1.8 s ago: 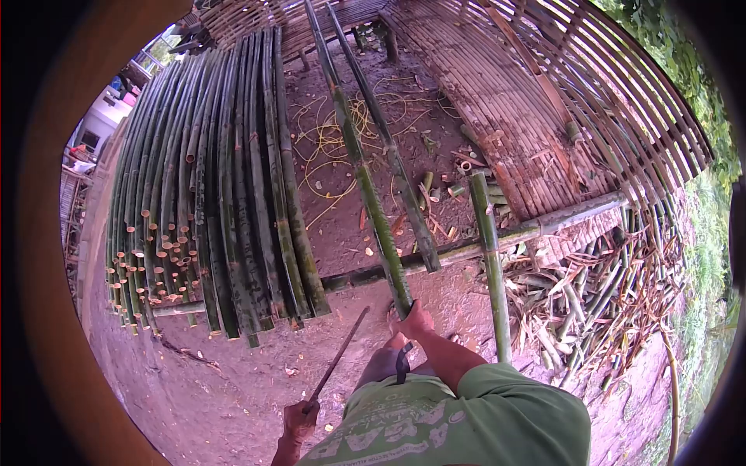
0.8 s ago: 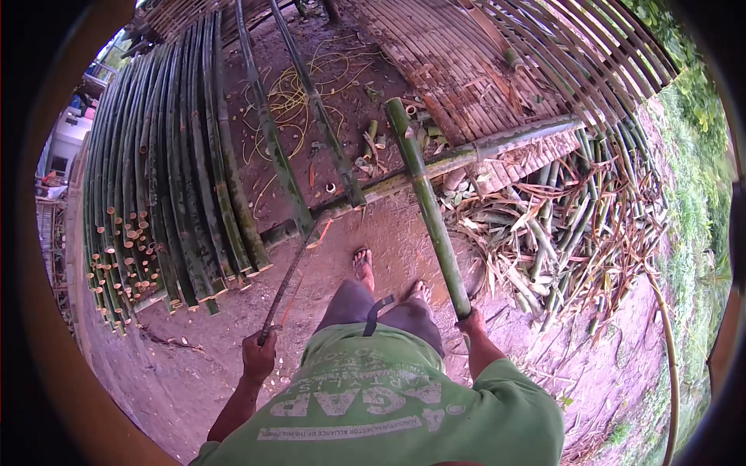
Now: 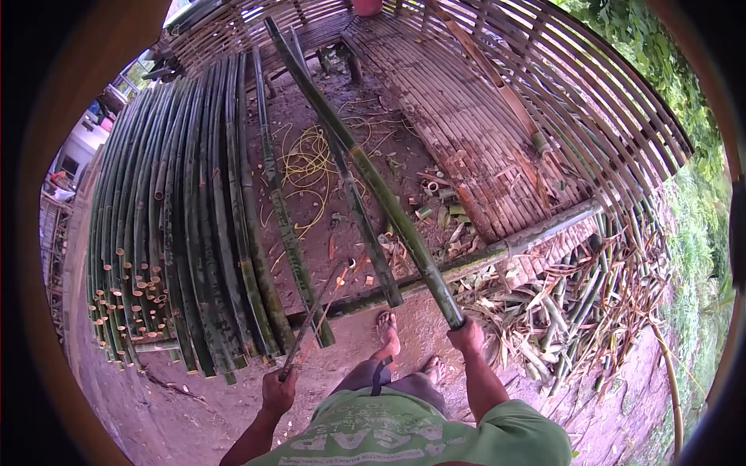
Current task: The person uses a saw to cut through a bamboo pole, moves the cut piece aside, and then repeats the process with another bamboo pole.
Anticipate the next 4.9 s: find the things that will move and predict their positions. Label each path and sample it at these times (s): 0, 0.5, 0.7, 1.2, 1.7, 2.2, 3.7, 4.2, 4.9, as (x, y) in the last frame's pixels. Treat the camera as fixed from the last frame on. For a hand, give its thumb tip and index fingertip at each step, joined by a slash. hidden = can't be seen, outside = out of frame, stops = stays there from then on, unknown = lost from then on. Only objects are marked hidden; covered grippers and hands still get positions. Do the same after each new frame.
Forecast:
hacksaw: (315, 315) (306, 290) (304, 281) (319, 287) (334, 277) (340, 286) (382, 287) (414, 293) (429, 309)
long green bamboo pole: (387, 200) (362, 166) (359, 158) (361, 122) (384, 168) (385, 181) (378, 205) (381, 209) (379, 222)
left hand: (293, 371)/(291, 384) (284, 364)/(283, 374) (284, 359)/(283, 368) (303, 358)/(300, 367) (321, 318)/(315, 330) (334, 310)/(321, 321) (337, 329)/(321, 325) (357, 323)/(350, 323) (380, 331)/(376, 330)
right hand: (451, 331)/(461, 319) (386, 241)/(399, 234) (382, 230)/(396, 223) (379, 178)/(391, 162) (446, 342)/(461, 331) (436, 344)/(457, 330) (414, 304)/(427, 308) (421, 299)/(428, 310) (417, 330)/(427, 326)

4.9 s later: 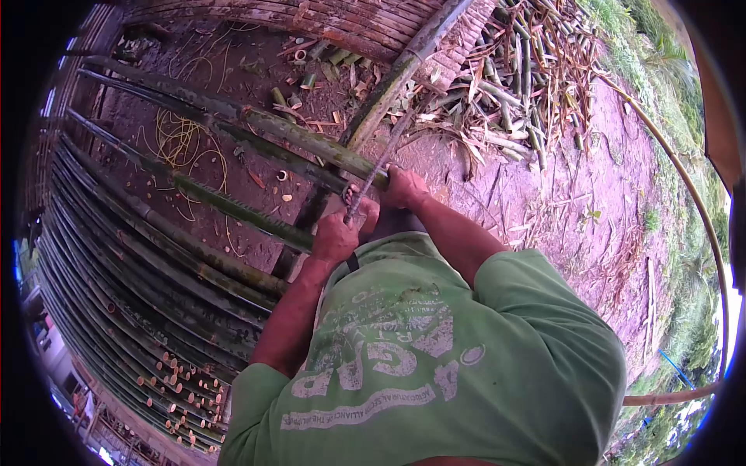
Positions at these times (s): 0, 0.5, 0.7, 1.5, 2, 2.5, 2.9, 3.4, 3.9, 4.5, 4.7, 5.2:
hacksaw: (380, 163) (379, 169) (357, 215) (379, 163) (360, 216) (361, 212) (387, 155) (363, 207) (394, 141) (387, 155) (363, 206) (359, 214)
long green bamboo pole: (270, 123) (286, 123) (287, 121) (285, 116) (289, 115) (281, 118) (287, 117) (286, 119) (288, 121) (284, 125) stops
left hand: (352, 221)/(347, 222) (358, 226)/(356, 225) (334, 286)/(329, 284) (350, 221)/(345, 221) (332, 285)/(327, 289) (331, 280)/(325, 284) (361, 199)/(358, 199) (334, 275)/(328, 278) (364, 198)/(358, 198) (364, 203)/(359, 203) (343, 267)/(337, 268) (339, 273)/(335, 269)

